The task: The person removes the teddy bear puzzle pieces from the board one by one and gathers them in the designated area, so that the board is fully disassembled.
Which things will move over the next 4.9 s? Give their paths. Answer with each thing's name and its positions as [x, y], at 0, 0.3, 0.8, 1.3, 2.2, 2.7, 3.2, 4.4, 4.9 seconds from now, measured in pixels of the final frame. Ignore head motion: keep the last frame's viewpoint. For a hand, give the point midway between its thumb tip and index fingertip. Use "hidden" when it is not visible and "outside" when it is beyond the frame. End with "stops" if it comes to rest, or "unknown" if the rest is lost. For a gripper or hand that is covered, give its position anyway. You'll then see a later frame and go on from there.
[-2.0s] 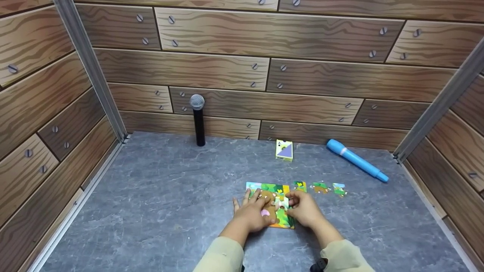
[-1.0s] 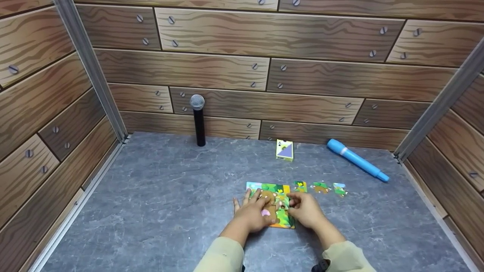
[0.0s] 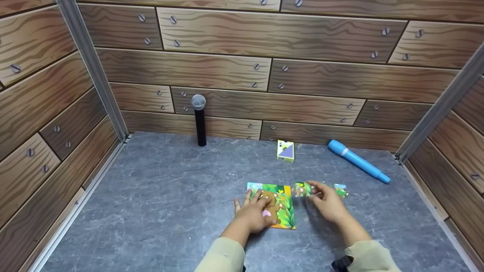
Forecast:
green puzzle piece with bear paw: [303, 190] [319, 183] [345, 179] [358, 181] [361, 193] stops
right hand: [314, 191] [330, 185] [355, 182] [370, 184] [374, 194] [373, 195] [372, 193] [373, 193] [364, 185]

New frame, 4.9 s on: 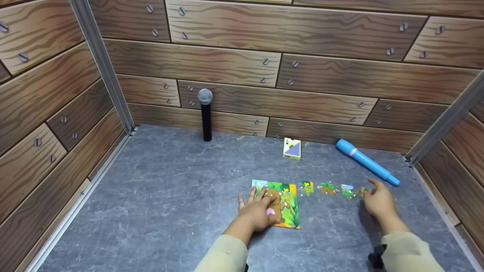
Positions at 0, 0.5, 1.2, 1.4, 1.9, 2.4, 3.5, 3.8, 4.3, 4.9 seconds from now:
right hand: [372, 187] [353, 176] [318, 180] [308, 184] [290, 197] [283, 203] stops

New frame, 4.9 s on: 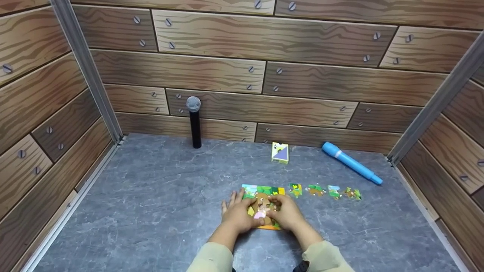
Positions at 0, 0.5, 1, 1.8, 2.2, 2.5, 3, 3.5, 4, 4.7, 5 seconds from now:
brown puzzle piece with bear face: [264, 206] [264, 204] [265, 204] [273, 199] [285, 199] [292, 198] [299, 203] [299, 207] stops
right hand: [273, 208] [275, 208] [275, 207] [284, 201] [295, 200] [303, 200] [310, 204] [310, 208] stops

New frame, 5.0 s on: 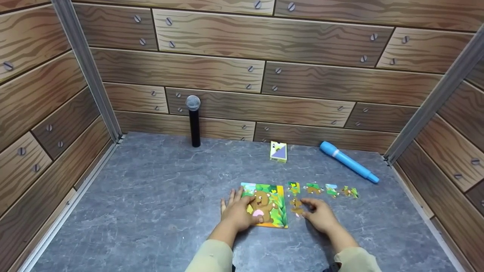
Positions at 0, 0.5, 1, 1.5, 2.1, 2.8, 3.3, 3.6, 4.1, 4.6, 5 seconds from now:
right hand: [308, 208] [307, 209] [307, 209] [307, 207] [290, 198] [264, 201] [261, 202] stops

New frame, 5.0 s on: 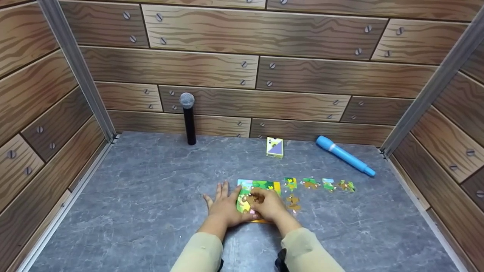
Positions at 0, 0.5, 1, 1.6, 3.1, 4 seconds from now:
puzzle piece with bear arm and cheek: [245, 199] [246, 198] [248, 198] [250, 198] [301, 187] [316, 198]
right hand: [258, 200] [258, 200] [259, 201] [260, 200] [311, 188] [326, 199]

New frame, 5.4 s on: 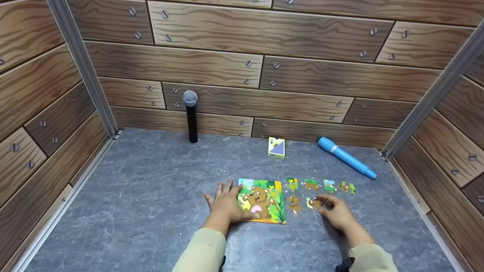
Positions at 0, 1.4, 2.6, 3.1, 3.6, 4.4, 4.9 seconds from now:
right hand: [324, 204] [300, 203] [281, 216] stops

